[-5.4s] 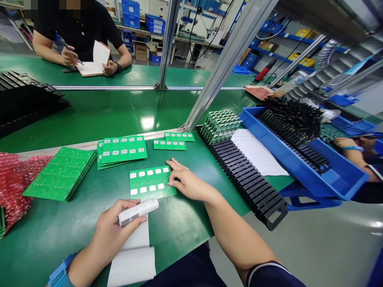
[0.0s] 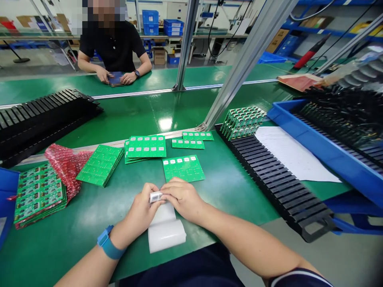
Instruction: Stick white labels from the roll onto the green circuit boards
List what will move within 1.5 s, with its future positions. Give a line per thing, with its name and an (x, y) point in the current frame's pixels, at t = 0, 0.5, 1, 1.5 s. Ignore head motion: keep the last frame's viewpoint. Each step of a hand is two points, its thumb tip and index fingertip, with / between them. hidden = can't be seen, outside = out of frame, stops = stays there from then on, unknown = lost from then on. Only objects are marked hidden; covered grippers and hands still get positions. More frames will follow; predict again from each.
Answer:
white label roll with trailing backing strip: (157, 197) (159, 194) (169, 199) (171, 201)
left hand: (161, 199)/(158, 195) (163, 197)/(157, 193) (164, 205)/(166, 198) (167, 204)/(168, 199)
right hand: (160, 194)/(157, 197) (170, 187)/(166, 190) (174, 173)/(174, 176) (171, 174)/(170, 177)

